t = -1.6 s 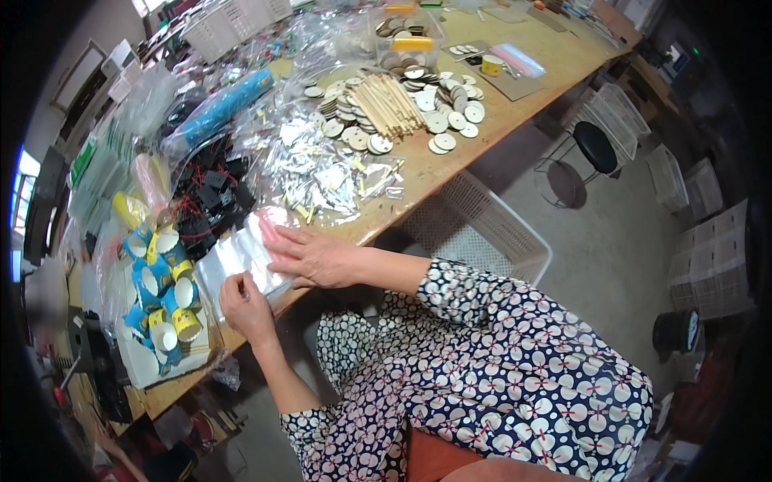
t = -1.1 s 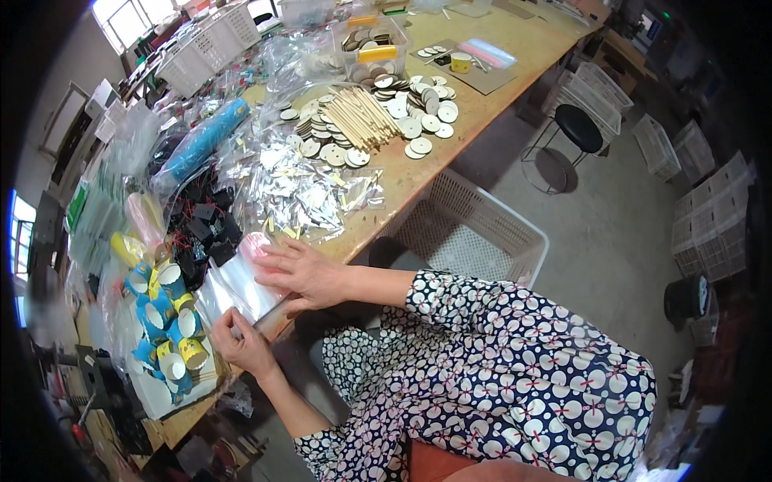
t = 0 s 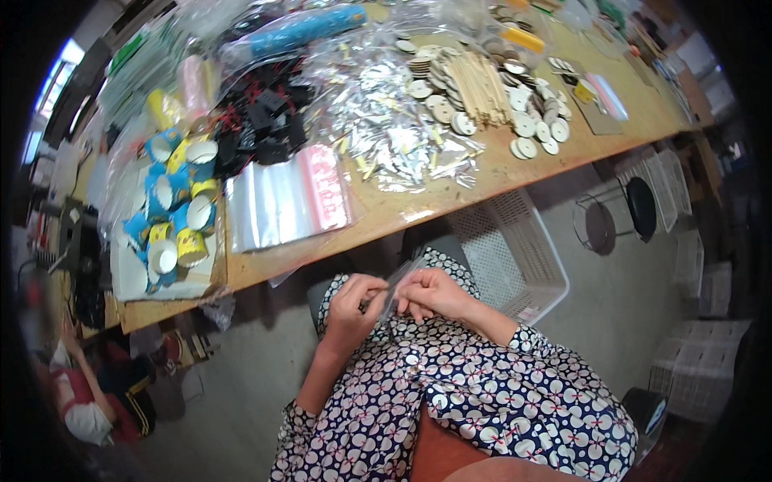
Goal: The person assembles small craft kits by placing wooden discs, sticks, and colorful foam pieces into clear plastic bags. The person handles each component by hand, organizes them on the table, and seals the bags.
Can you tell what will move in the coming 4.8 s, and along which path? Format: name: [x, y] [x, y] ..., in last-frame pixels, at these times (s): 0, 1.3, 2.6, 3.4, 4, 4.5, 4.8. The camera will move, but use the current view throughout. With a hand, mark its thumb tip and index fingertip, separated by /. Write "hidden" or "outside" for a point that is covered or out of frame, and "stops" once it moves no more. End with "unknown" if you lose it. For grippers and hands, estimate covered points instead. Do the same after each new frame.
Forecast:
clear zip bag: [397, 287] [399, 265] [383, 278] [365, 272] [353, 290] [378, 279] [381, 282]
yellow paper cup: [191, 247] [191, 247] [191, 247] [347, 290] [348, 290] [388, 271] [387, 278]
left hand: [385, 295]/[384, 289] [385, 298]/[383, 297] [192, 264]/[177, 246] [323, 283]/[318, 286] [358, 320]/[369, 307] [400, 287]/[400, 275] [402, 311]/[412, 305]
right hand: [401, 291]/[397, 298] [401, 278]/[401, 274] [411, 285]/[405, 279] [388, 305]/[385, 296] [385, 313]/[382, 304] [388, 319]/[367, 297] [396, 317]/[379, 300]

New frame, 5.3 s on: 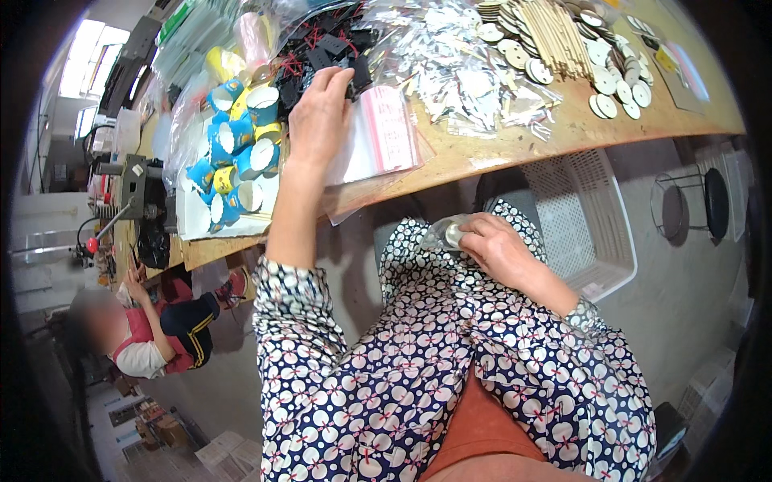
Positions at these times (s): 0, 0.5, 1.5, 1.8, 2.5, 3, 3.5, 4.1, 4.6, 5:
clear zip bag: [444, 234] [457, 228] [468, 221] [454, 234] [506, 201] [514, 187] [487, 207] [531, 191] [537, 196] [537, 200]
yellow paper cup: [455, 234] [467, 226] [466, 215] [457, 227] [512, 193] [520, 188] hidden hidden hidden hidden
black battery holder with wires: [346, 84] [342, 96] [446, 216] [462, 213] [502, 206] [516, 188] hidden hidden hidden hidden
small clear packet of parts: hidden hidden hidden hidden [461, 113] [433, 112] [480, 214] hidden hidden hidden
left hand: [347, 99]/[351, 74] [338, 105]/[342, 89] [442, 237]/[442, 223] [447, 248]/[446, 241] [461, 129]/[457, 105] [438, 117]/[433, 111] [478, 232]/[470, 231] [519, 201]/[517, 196] [536, 76]/[516, 56] [512, 67]/[503, 51]
right hand: [467, 249]/[466, 242] [478, 247]/[474, 238] [464, 267]/[471, 260] [467, 271]/[473, 264] [526, 236]/[530, 229] [532, 219]/[538, 211] [496, 244]/[496, 234] [526, 226]/[529, 215] [551, 223]/[555, 218] [551, 226]/[553, 219]

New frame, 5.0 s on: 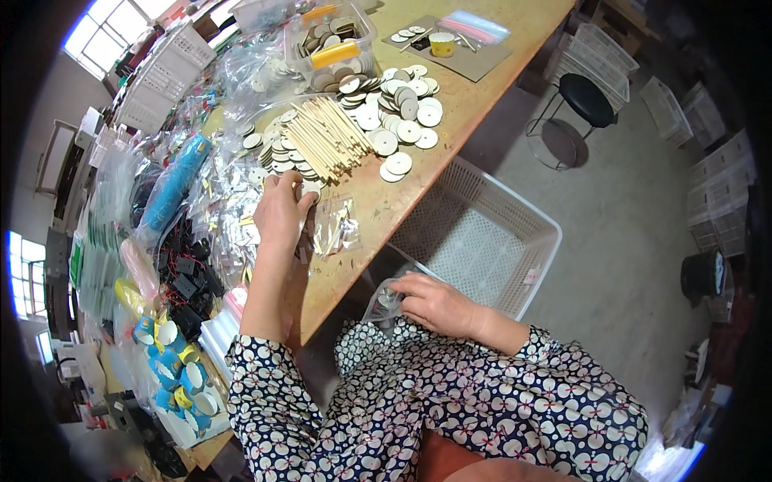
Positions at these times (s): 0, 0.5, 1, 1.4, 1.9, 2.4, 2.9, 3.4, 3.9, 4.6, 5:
clear zip bag: [385, 302] [381, 301] [368, 293] [371, 298] [367, 305] [386, 293] [393, 288] [380, 287] [365, 312] [396, 302] [406, 295]
wooden disc with hole: [309, 189] [309, 192] [354, 284] hidden hidden hidden hidden hidden hidden hidden hidden
wooden stick: hidden hidden hidden hidden hidden hidden [304, 161] [325, 292] [358, 329] hidden hidden
left hand: [311, 195]/[296, 186] [312, 204]/[301, 182] [339, 279]/[341, 268] [361, 315]/[361, 311] [299, 260]/[299, 251] [312, 175]/[315, 168] [302, 170]/[304, 162] [292, 314]/[276, 310] [349, 343]/[350, 339] [392, 237]/[391, 225] [392, 156]/[376, 138]
right hand: [407, 315]/[407, 307] [402, 312]/[405, 305] [394, 303]/[392, 296] [390, 318]/[386, 312] [394, 317]/[393, 311] [410, 310]/[410, 302] [415, 303]/[415, 295] [407, 299]/[405, 293] [391, 327]/[381, 320] [418, 316]/[416, 307] [428, 311]/[428, 302]

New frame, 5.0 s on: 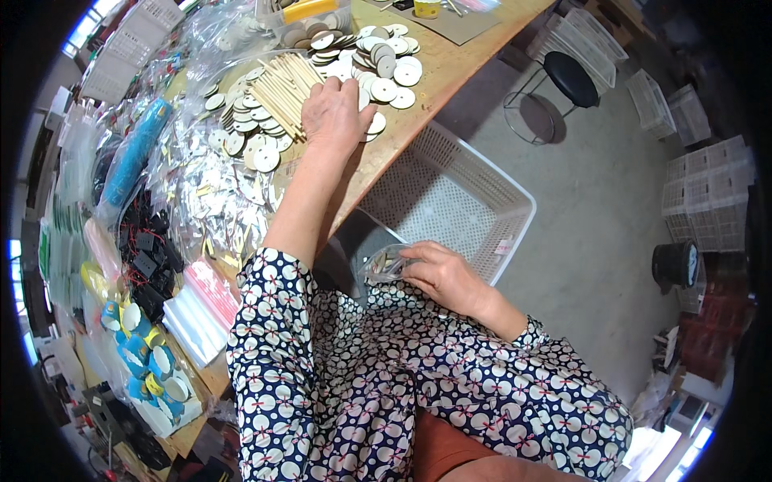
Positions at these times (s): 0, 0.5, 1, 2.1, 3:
clear zip bag: [385, 264] [387, 263] [381, 265] [338, 300] [314, 313]
small bunch of wooden discs: [359, 96] [376, 80] [370, 82] hidden hidden
left hand: [369, 111]/[352, 92] [391, 103]/[386, 83] [393, 103]/[378, 89] [335, 312]/[333, 303] [284, 299]/[302, 300]
right hand: [409, 282]/[409, 273] [409, 278]/[410, 270] [407, 280]/[406, 272] [358, 321]/[355, 313] [333, 301]/[328, 298]

